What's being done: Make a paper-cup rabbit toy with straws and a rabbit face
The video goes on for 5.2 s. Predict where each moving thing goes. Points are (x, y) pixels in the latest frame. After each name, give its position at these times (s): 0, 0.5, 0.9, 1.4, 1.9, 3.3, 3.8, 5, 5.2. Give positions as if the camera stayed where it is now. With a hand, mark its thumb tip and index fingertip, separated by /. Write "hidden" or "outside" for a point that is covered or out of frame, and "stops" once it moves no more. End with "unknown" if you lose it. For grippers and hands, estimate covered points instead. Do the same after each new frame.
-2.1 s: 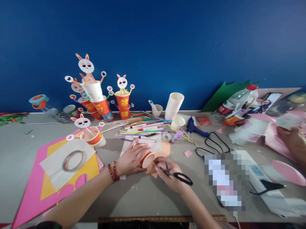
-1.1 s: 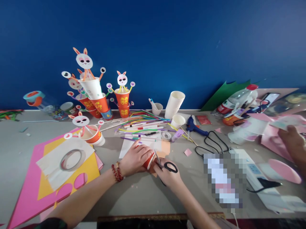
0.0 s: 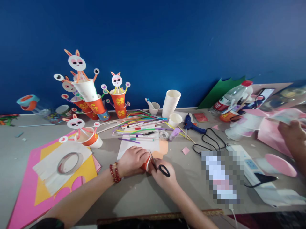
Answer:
red paper cup: (145, 164) (143, 165) (143, 167) (143, 166) (144, 166) (143, 166) (143, 165) (135, 166) (138, 164)
black-handled scissors: (157, 168) (156, 167) (157, 165) (158, 166) (155, 166) (150, 156) (154, 157) (168, 163) (164, 160)
left hand: (148, 167)/(149, 158) (149, 172)/(149, 161) (149, 172)/(149, 162) (149, 170)/(148, 160) (148, 171)/(148, 162) (144, 167)/(146, 162) (145, 167)/(146, 163) (135, 157)/(139, 145) (142, 161)/(141, 151)
right hand: (151, 162)/(151, 166) (151, 163)/(151, 167) (151, 162)/(151, 167) (150, 161)/(152, 167) (149, 161)/(151, 166) (152, 160)/(151, 160) (150, 160)/(151, 165) (147, 158)/(147, 163) (146, 155)/(146, 160)

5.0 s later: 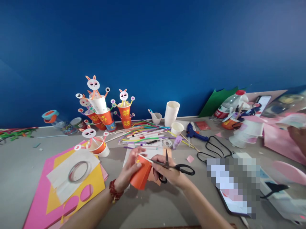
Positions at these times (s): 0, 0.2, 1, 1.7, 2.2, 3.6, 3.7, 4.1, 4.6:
red paper cup: (141, 172) (144, 170) (146, 163) (146, 159) (146, 159) (146, 154) stops
black-handled scissors: (171, 168) (168, 166) (169, 174) (166, 175) (165, 175) (162, 178) stops
left hand: (141, 163)/(144, 152) (147, 167)/(146, 157) (146, 159)/(147, 157) (144, 158)/(146, 158) (145, 158)/(146, 159) (145, 160)/(149, 154) (144, 160)/(149, 155) (142, 162)/(149, 154) (141, 161)/(149, 153)
right hand: (152, 163)/(152, 169) (150, 161)/(151, 167) (153, 162)/(155, 171) (152, 164)/(150, 172) (152, 164)/(150, 172) (150, 163)/(148, 170) (150, 163)/(148, 170) (150, 161)/(145, 167) (149, 162)/(144, 165)

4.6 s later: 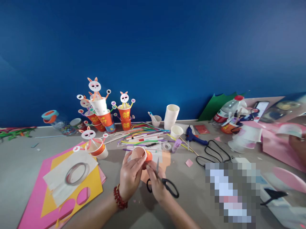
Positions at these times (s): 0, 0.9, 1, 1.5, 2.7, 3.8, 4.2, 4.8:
red paper cup: (144, 157) (146, 158) (146, 159) (145, 153) (149, 153) (146, 149) (146, 148) (142, 154)
black-handled scissors: (161, 180) (159, 177) (159, 177) (160, 171) (158, 179) (158, 177) (157, 174) (157, 177)
left hand: (141, 164)/(148, 156) (142, 162)/(148, 156) (142, 162)/(148, 157) (142, 165)/(151, 157) (142, 158)/(142, 155) (142, 161)/(141, 160) (142, 162)/(141, 162) (140, 163)/(141, 145)
right hand: (148, 165)/(143, 168) (148, 164)/(147, 171) (148, 165)/(148, 170) (150, 159)/(147, 171) (146, 163)/(147, 169) (148, 166)/(145, 169) (149, 162)/(147, 173) (146, 171)/(146, 176)

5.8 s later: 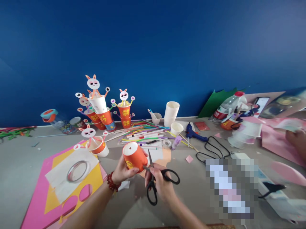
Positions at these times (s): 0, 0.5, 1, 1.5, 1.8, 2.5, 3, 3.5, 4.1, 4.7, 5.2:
red paper cup: (135, 157) (134, 159) (135, 157) (136, 155) (132, 157) (138, 157) (139, 158) (142, 161) (141, 156) (141, 165) (142, 153)
black-handled scissors: (155, 174) (155, 173) (154, 171) (156, 174) (154, 169) (159, 173) (158, 163) (158, 166) (156, 165) (159, 169) (163, 163)
left hand: (139, 169)/(141, 154) (142, 170)/(135, 147) unknown
right hand: (150, 168)/(148, 179) (149, 164)/(148, 175) (149, 163)/(147, 174) (150, 167)/(153, 176) (150, 161)/(149, 170) (153, 164)/(154, 171) (155, 155)/(153, 165) (152, 159)/(154, 171) (153, 156)/(150, 167) (154, 163)/(158, 172) (157, 156)/(158, 167)

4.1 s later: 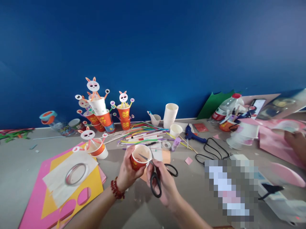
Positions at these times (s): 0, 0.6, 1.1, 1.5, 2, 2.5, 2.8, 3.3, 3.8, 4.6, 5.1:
red paper cup: (141, 158) (141, 167) (142, 155) (133, 157) (134, 157) (130, 160) (133, 159) (130, 155) (132, 159) (133, 162) (135, 165)
black-handled scissors: (156, 167) (159, 171) (162, 165) (153, 169) (154, 174) (152, 171) (153, 173) (170, 168) (161, 164) (162, 174) (161, 173)
left hand: (144, 164)/(135, 148) (145, 160)/(145, 153) (123, 175)/(136, 142) (141, 168)/(135, 146) (139, 158)/(134, 149) (139, 165)/(129, 149) (138, 161)/(135, 148) (134, 153)/(130, 146) (129, 155)/(136, 150) (138, 166)/(132, 152) (144, 172)/(132, 157)
right hand: (152, 158)/(150, 169) (153, 165)/(158, 174) (157, 158)/(157, 169) (149, 160)/(147, 171) (148, 167)/(152, 178) (148, 162)/(146, 175) (148, 167)/(149, 179) (161, 159)/(162, 172) (157, 161)/(159, 169) (156, 168)/(158, 177) (155, 168)/(156, 176)

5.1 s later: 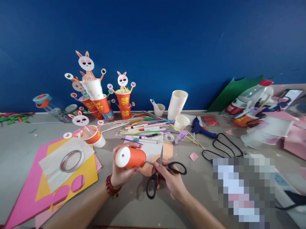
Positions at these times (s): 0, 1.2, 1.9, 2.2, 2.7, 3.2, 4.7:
red paper cup: (131, 158) (136, 160) (138, 164) (138, 164) (136, 166) (137, 163) (139, 165)
black-handled scissors: (161, 169) (162, 169) (162, 180) (167, 187) (162, 170) (164, 173) (168, 194)
left hand: (141, 166)/(127, 148) (144, 166)/(136, 151) (144, 168)/(142, 152) (143, 166)/(143, 153) (144, 179)/(138, 155) (145, 172)/(140, 154) (146, 160)/(144, 153)
right hand: (154, 162)/(154, 171) (155, 163)/(153, 174) (151, 177)/(162, 190) (151, 176)/(153, 183) (155, 163)/(154, 175) (154, 167)/(156, 181) (149, 180)/(152, 184)

